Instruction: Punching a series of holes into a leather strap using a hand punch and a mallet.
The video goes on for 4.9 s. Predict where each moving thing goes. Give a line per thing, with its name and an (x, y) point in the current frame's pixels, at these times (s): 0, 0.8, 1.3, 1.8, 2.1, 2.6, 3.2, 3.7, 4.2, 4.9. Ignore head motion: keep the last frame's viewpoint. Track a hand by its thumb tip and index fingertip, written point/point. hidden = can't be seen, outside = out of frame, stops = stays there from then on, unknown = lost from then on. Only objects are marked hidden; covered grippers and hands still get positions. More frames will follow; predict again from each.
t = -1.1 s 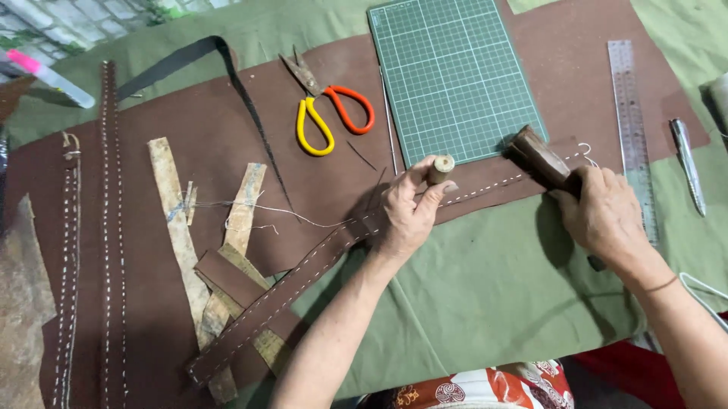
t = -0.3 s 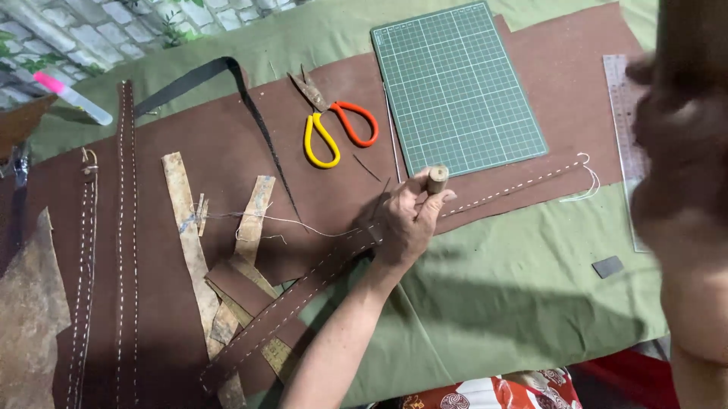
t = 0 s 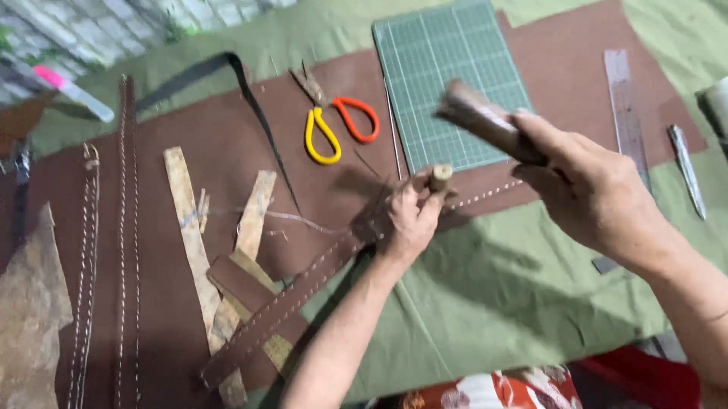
dark wooden mallet: (516, 141) (579, 192) stops
awl punch with pale wooden handle: (439, 181) (438, 181) (430, 146) (430, 146) (524, 161) (501, 157) (498, 158) (499, 159) (483, 163) (439, 175)
left hand: (444, 185)/(443, 168) (443, 200)/(431, 178) (425, 214)/(424, 182) (430, 215)/(418, 198) (436, 215)/(426, 186) (435, 212)/(428, 184) (435, 211)/(429, 182) (436, 211)/(430, 182) (436, 188)/(435, 171) (449, 184)/(441, 164)
right hand: (524, 177)/(523, 120) (440, 189)/(425, 163) (434, 169)/(459, 168) (418, 168)/(433, 161) (486, 166)/(493, 160) (472, 159)/(473, 168) (465, 167)/(466, 172) (467, 171)/(468, 175) (450, 179)/(452, 182) (572, 206)/(593, 177)

